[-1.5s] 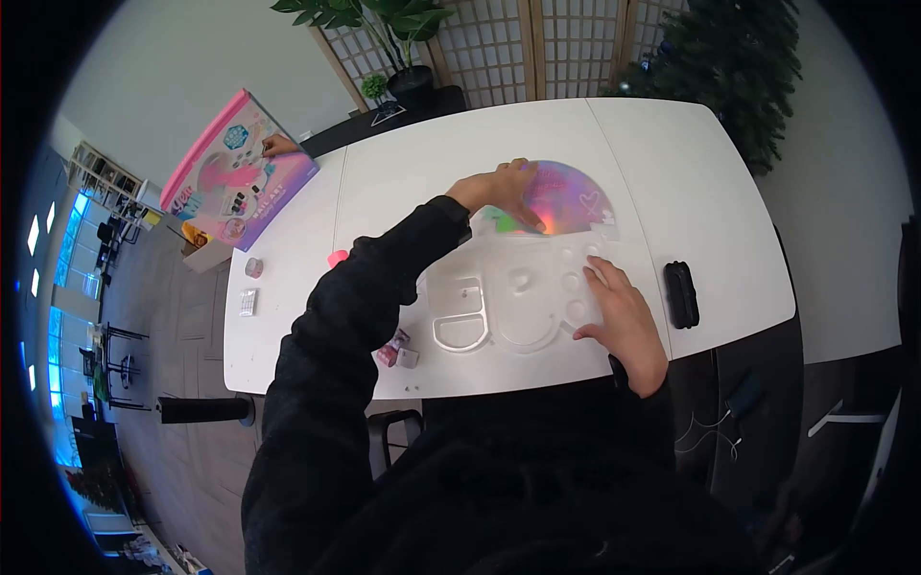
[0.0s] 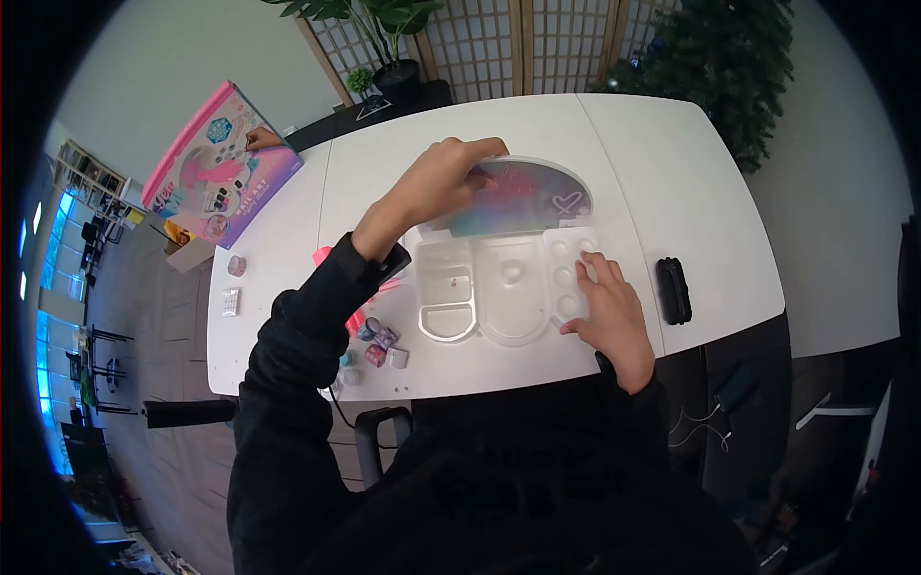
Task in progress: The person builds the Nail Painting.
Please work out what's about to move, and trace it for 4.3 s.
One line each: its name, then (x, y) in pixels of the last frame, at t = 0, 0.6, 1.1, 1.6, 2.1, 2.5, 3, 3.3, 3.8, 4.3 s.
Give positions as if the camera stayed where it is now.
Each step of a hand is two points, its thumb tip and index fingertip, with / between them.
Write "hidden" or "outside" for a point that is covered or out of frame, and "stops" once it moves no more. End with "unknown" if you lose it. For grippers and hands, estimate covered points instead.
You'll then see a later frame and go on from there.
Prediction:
pink practice hand: (331, 273) (331, 273) (331, 273) (331, 273) (331, 273) (331, 273) (335, 275) (388, 263) (514, 268) (521, 265)
left hand: (489, 179)/(502, 157) (495, 194)/(526, 167) (490, 207)/(543, 171) (491, 214)/(542, 167) (374, 282)/(365, 236) (350, 294)/(337, 259) (353, 286)/(339, 249) (415, 287)/(406, 233) (524, 289)/(526, 244) (532, 291)/(525, 247)
right hand: (565, 324)/(579, 265) (566, 324)/(579, 265) (567, 327)/(580, 264) (568, 324)/(581, 262) (566, 316)/(577, 255) (562, 315)/(572, 255) (564, 295)/(572, 246) (563, 293)/(570, 247) (544, 308)/(545, 265) (542, 314)/(539, 269)

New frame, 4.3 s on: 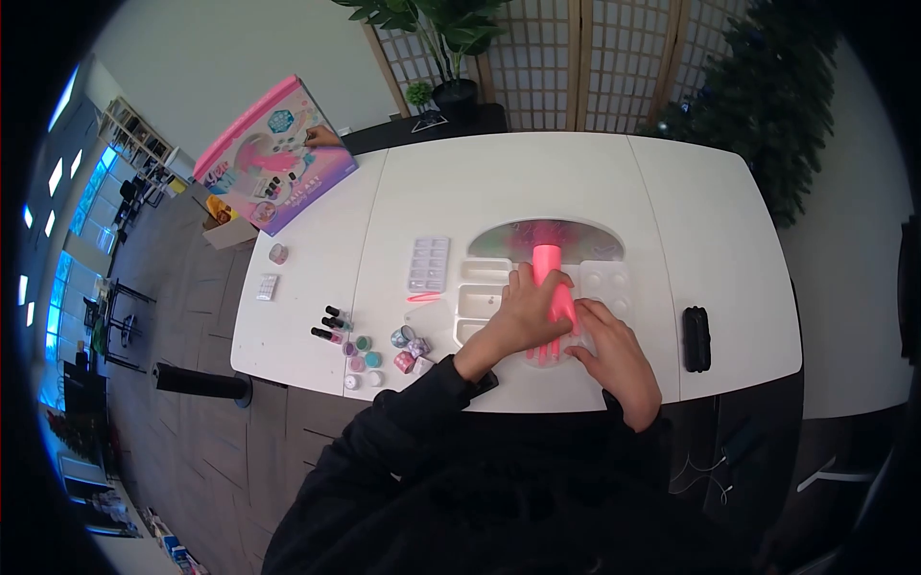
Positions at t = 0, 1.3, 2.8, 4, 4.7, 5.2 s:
clear case of nail tips: (429, 263) (434, 263) (482, 259) stops
small jar of blue gems: (403, 338) (403, 338) (403, 338) (401, 335) (419, 313) (447, 308)
left hand: (564, 323)/(563, 280) (416, 289)/(427, 233) (461, 241)/(458, 232) (398, 344)/(401, 322) (424, 323)/(432, 295) (479, 310)/(488, 286)
right hand: (570, 346)/(574, 303) (567, 343)/(562, 308) (597, 338)/(565, 296) stops

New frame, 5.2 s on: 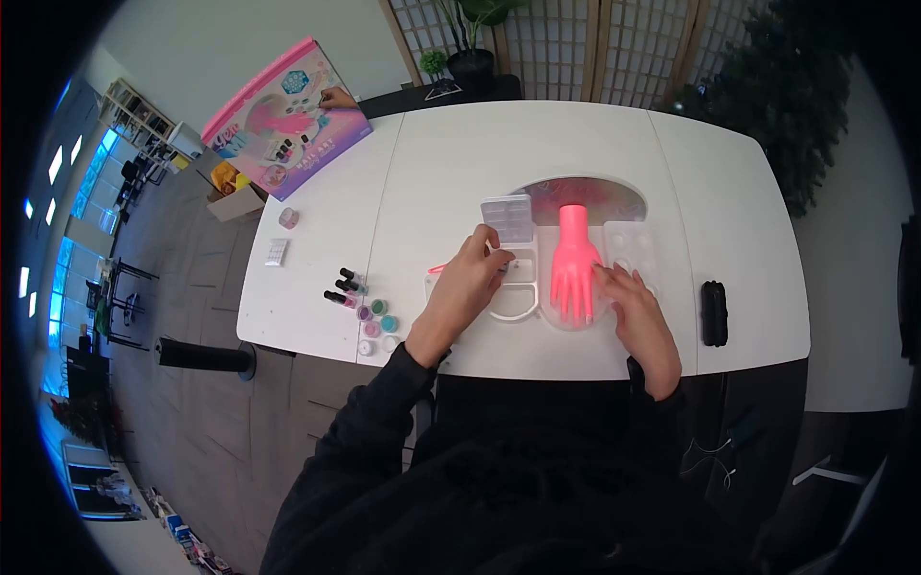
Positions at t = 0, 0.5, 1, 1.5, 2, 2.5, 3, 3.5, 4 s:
small jar of blue gems: (471, 268) (499, 263) stops
small jar of white gems: (444, 331) (444, 330) (458, 318) (488, 290) (519, 260) stops
small jar of pink gems: hidden hidden hidden hidden hidden (424, 327) (449, 324) (478, 320) (514, 316)
small jar of purple gems: (438, 313) (438, 313) (438, 313) (438, 313) (438, 313) (438, 313) (438, 313) (444, 308) (537, 313)
left hand: (503, 272)/(513, 247) (442, 340)/(455, 310) (450, 322)/(456, 304) (507, 279)/(525, 264) (506, 263)/(525, 234) (427, 334)/(429, 295) (423, 313)/(422, 295) (448, 314)/(439, 292) (522, 336)/(541, 299)
right hand: (620, 303)/(592, 261) (620, 303)/(592, 264) (619, 304)/(591, 261) (619, 305)/(591, 261) (618, 299)/(592, 264) (616, 303)/(593, 268) (613, 303)/(593, 273) (610, 292)/(592, 263) (524, 321)/(525, 288)

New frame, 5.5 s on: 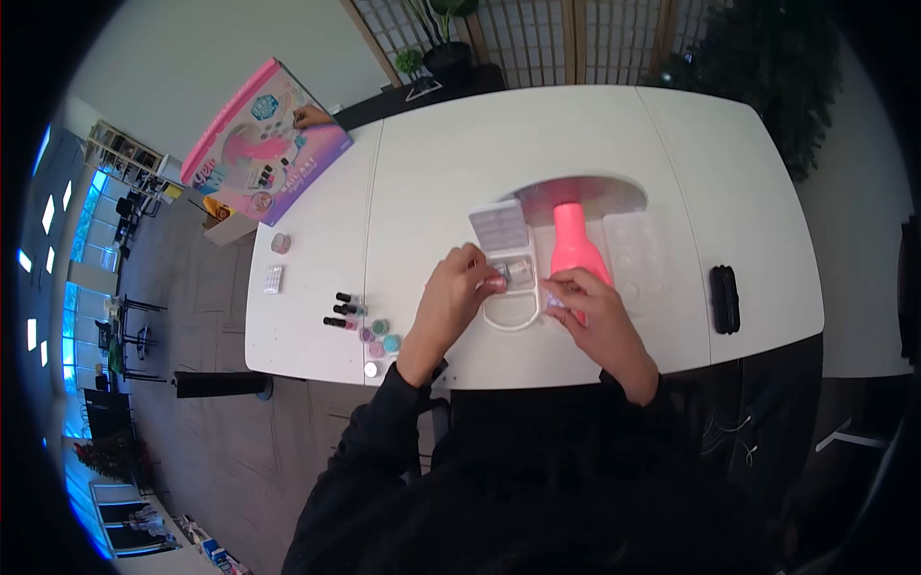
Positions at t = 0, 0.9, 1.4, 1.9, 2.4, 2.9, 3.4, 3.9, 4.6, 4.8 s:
small jar of purple gems: (555, 299) (531, 303) (524, 279) stops
clear plastic lid: (441, 306) (441, 306) (441, 306) (441, 306) (441, 306) (441, 306) (442, 302) (443, 298) (443, 301) (496, 280)
left hand: (498, 285)/(495, 266) (528, 314)/(533, 282) (523, 283)/(522, 270) (514, 278)/(518, 272) (513, 274)/(520, 271) (511, 291)/(523, 275) (444, 300)/(446, 281) (449, 316)/(443, 282) (450, 315)/(432, 287) (498, 295)/(485, 260)
right hand: (546, 307)/(541, 281) (536, 318)/(537, 267) (577, 311)/(572, 284) (577, 308)/(570, 286) stops

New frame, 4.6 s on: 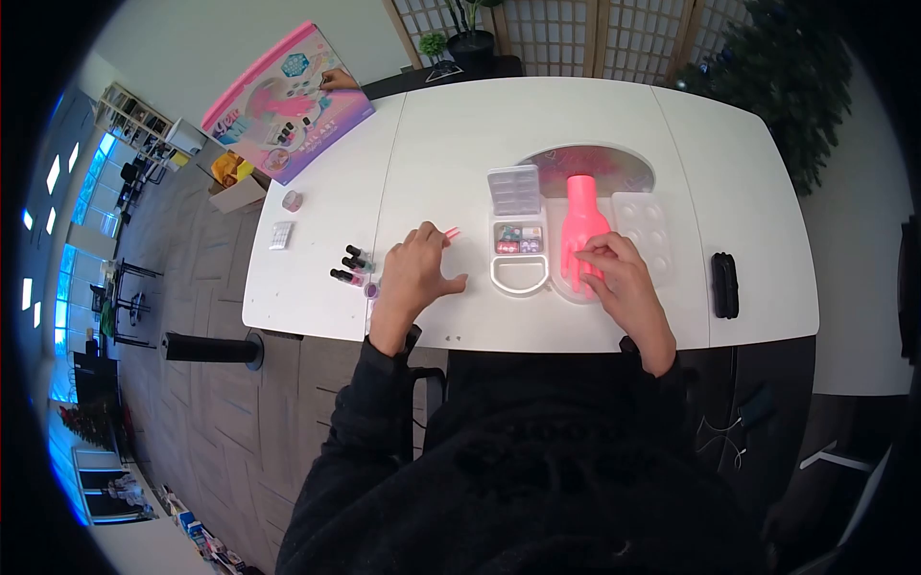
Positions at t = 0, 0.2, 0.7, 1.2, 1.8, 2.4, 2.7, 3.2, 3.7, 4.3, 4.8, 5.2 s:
clear plastic lid: (455, 259) (510, 238) (522, 235) stops
pink tweezers: (449, 233) (449, 233) (449, 233) (463, 221) (479, 207) (530, 214) (530, 214) (516, 212) stops
purple nail polish bottle: hidden hidden hidden hidden hidden hidden hidden hidden hidden hidden (349, 278) (336, 256)
left hand: (459, 275)/(444, 245) (510, 255)/(500, 219) (516, 252)/(521, 219) (481, 223)/(477, 193) (478, 205)/(474, 196) (518, 232)/(526, 216) (520, 236)/(529, 214) (362, 229)/(354, 204) (362, 304)/(336, 289) (384, 292)/(374, 265) (338, 280)/(337, 265) (323, 258)/(323, 241)

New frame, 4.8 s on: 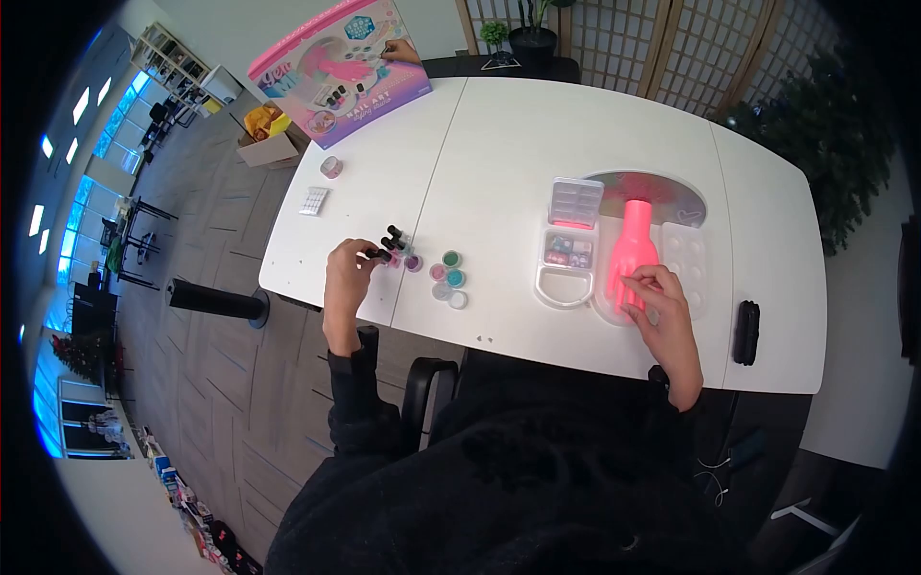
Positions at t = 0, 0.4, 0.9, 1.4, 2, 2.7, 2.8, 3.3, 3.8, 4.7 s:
purple nail polish bottle: (383, 257) (381, 236) (543, 273) (551, 274) stops
pink nail polish bottle: hidden hidden (397, 248) (397, 248) (397, 248) (391, 248) (392, 246) (394, 240) (399, 233) (541, 251)
left hand: (371, 258)/(373, 242) (365, 236)/(369, 218) (537, 276)/(551, 258) (555, 280)/(563, 255) (387, 248)/(375, 230) (388, 251)/(380, 233) (390, 247)/(381, 229) (393, 240)/(389, 220) (393, 233)/(386, 205) (529, 253)/(547, 227)

